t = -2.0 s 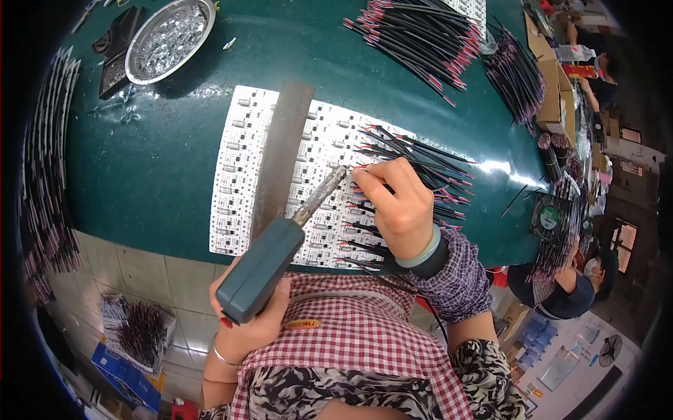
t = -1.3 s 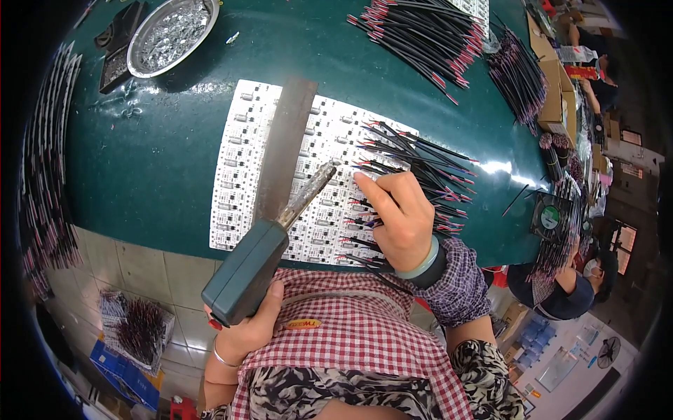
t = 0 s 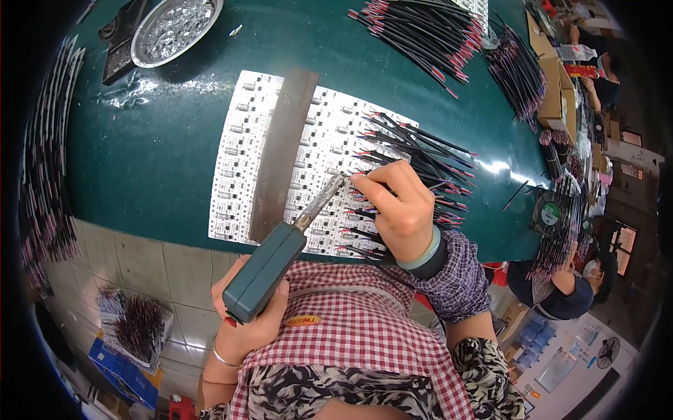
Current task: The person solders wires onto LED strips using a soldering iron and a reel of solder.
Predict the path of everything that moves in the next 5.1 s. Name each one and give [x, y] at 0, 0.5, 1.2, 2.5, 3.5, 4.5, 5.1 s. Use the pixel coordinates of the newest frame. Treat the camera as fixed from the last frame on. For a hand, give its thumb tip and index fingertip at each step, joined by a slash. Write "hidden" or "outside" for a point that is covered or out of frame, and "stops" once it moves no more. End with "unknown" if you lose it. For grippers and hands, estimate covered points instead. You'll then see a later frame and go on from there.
dark green soldering gun: [271, 262] [255, 267] [248, 269] [268, 276] [245, 285] [267, 285] [260, 290]
left hand: [280, 288]/[277, 274] [275, 290]/[269, 277] [272, 290]/[263, 270] [279, 300]/[273, 285] [269, 303]/[263, 289] [275, 307]/[270, 293] [270, 311]/[265, 294]
right hand: [372, 196]/[362, 178] [376, 197]/[363, 177] [373, 210]/[355, 182] [373, 204]/[358, 194] [376, 226]/[363, 207] [362, 229]/[352, 212] [360, 230]/[353, 210]

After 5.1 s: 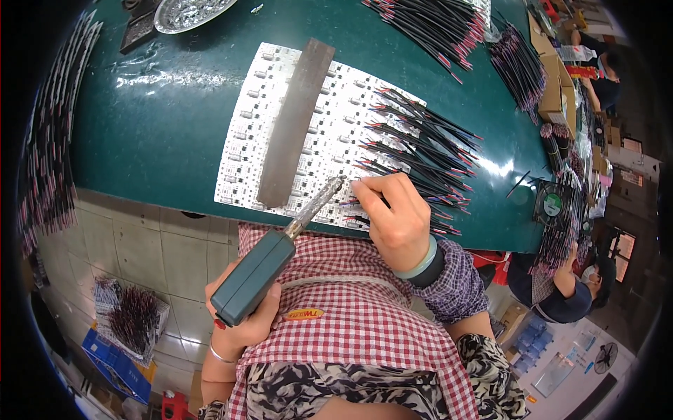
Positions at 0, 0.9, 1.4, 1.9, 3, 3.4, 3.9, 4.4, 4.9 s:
dark green soldering gun: [262, 269] [250, 272] [249, 271] [263, 272] [261, 276] [269, 275] [246, 280] [249, 280] [267, 282]
left hand: [272, 291]/[267, 273] [269, 293]/[265, 280] [268, 293]/[262, 280] [273, 294]/[268, 280] [271, 297]/[266, 283] [273, 299]/[269, 288] [267, 301]/[261, 287] [265, 298]/[257, 285] [273, 303]/[268, 292]
right hand: [368, 205]/[362, 183] [363, 209]/[360, 186] [378, 210]/[362, 175] [367, 217]/[355, 201] [368, 212]/[355, 201] [367, 213]/[354, 200] [365, 216]/[354, 200] [369, 227]/[352, 206] [364, 224]/[350, 213]

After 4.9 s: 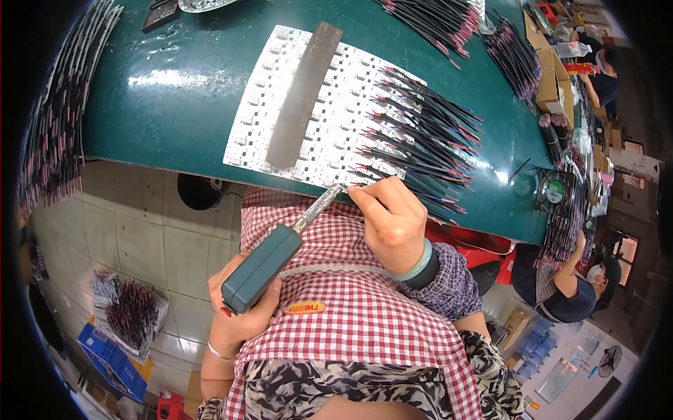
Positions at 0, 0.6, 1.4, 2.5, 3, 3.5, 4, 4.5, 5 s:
dark green soldering gun: [269, 260] [264, 264] [254, 265] [238, 237] [236, 172] [318, 192] [312, 204] [301, 211] [286, 194]
flat metal bar: [302, 92] [302, 92] [302, 92] [302, 92] [302, 92] [343, 97] [326, 112] [296, 114] [288, 107]
white LED strip panel: [326, 110] [326, 110] [326, 110] [326, 110] [345, 123] [348, 139] stops
bunch of black wires with red tips: hidden hidden hidden hidden hidden hidden [411, 28] [416, 30] [429, 36]
left hand: [274, 283]/[270, 271] [270, 289]/[266, 271] [265, 287]/[259, 274] [262, 264]/[252, 236] [266, 187]/[262, 182] [330, 200]/[302, 177] [308, 194]/[293, 187] [294, 205]/[281, 197] [280, 184]/[268, 180]
right hand: [369, 202]/[355, 189] [365, 204]/[356, 190] [365, 207]/[353, 191] [375, 191]/[359, 171] [352, 216]/[335, 165] [420, 52]/[423, 26] [411, 31]/[411, 26] [411, 31]/[410, 26] [429, 48]/[425, 33]

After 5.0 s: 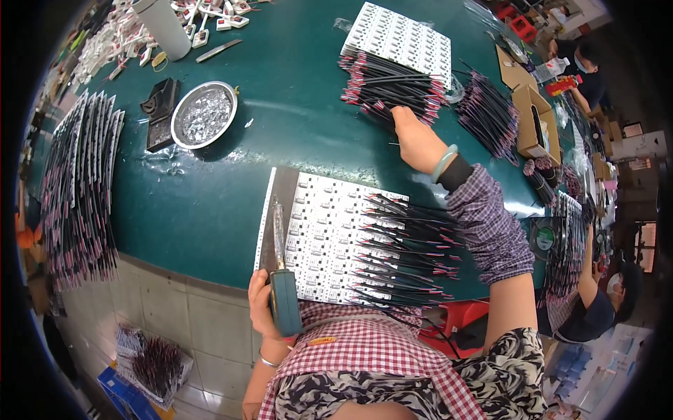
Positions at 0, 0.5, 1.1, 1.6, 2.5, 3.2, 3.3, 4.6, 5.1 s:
dark green soldering gun: [284, 290] [267, 294] [250, 258] [264, 250] [290, 258] [291, 260] [291, 260] [290, 261] [284, 263]
bunch of black wires with red tips: [397, 120] [410, 129] [396, 205] [393, 202] stops
left hand: [279, 281]/[269, 281] [271, 285]/[254, 280] [283, 288]/[262, 254] [293, 273]/[279, 251] [306, 277]/[297, 267] [304, 281]/[297, 268] [304, 282]/[298, 269] [302, 283]/[296, 271] [299, 283]/[292, 274]
right hand: [399, 132]/[393, 117] [377, 161]/[380, 155] [379, 206]/[365, 187] [372, 207]/[358, 186] [372, 209]/[355, 188] [374, 214]/[356, 192] [370, 214]/[356, 192] [379, 210]/[357, 192] [379, 210]/[357, 192]

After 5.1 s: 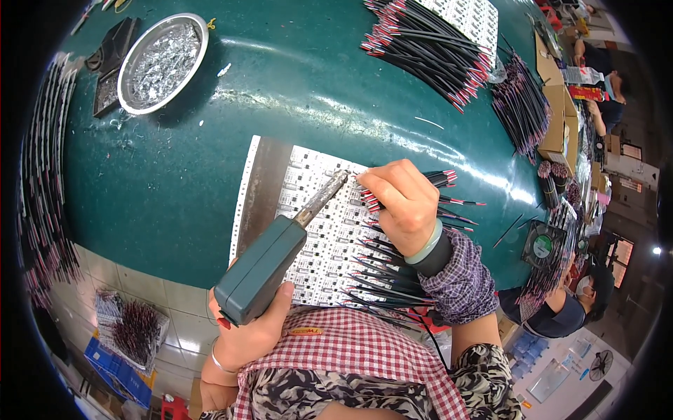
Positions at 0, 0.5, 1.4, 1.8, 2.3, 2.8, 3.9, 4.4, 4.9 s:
dark green soldering gun: [268, 260] [259, 264] [252, 266] [266, 266] [266, 270] [274, 272] [254, 278] [249, 278] [265, 281]
bunch of black wires with red tips: [408, 190] [409, 191] [403, 215] [403, 214] [404, 214] [404, 213] [406, 215] [404, 229] [401, 232]
left hand: [287, 287]/[278, 275] [286, 293]/[272, 273] [279, 290]/[266, 275] [285, 291]/[275, 280] [286, 295]/[277, 282] [285, 297]/[278, 286] [279, 310]/[266, 284] [276, 311]/[259, 276] [280, 304]/[272, 292]
right hand: [388, 197]/[366, 175] [377, 198]/[365, 178] [384, 219]/[361, 186] [380, 218]/[359, 191] [380, 217]/[359, 192] [375, 210]/[361, 195] [384, 216]/[362, 195] [381, 227]/[356, 195] [378, 230]/[354, 207]

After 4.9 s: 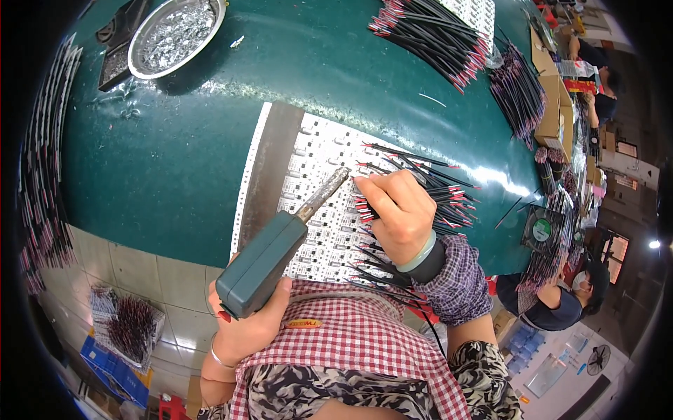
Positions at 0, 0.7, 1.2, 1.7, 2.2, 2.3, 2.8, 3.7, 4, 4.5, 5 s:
dark green soldering gun: [268, 256] [268, 262] [271, 266] [275, 262] [270, 262] [266, 264] [273, 264] [246, 266] [250, 271] [260, 272] [265, 272]
bunch of black wires with red tips: [408, 204] [408, 204] [407, 205] [408, 206] [408, 206] [407, 206] [408, 204] [410, 220] [406, 220] [405, 227] [404, 228]
left hand: [285, 280]/[276, 267] [283, 287]/[278, 275] [283, 290]/[279, 278] [285, 287]/[281, 273] [285, 287]/[279, 273] [283, 287]/[277, 274] [285, 289]/[279, 277] [273, 297]/[255, 264] [275, 292]/[265, 280] [278, 294]/[270, 281] [279, 295]/[274, 283]
right hand: [384, 204]/[362, 177] [384, 204]/[361, 179] [381, 205]/[362, 182] [376, 204]/[361, 182] [375, 204]/[361, 182] [376, 204]/[362, 182] [385, 206]/[362, 182] [380, 212]/[366, 174] [381, 217]/[356, 180] [369, 218]/[359, 194] [378, 223]/[358, 195]

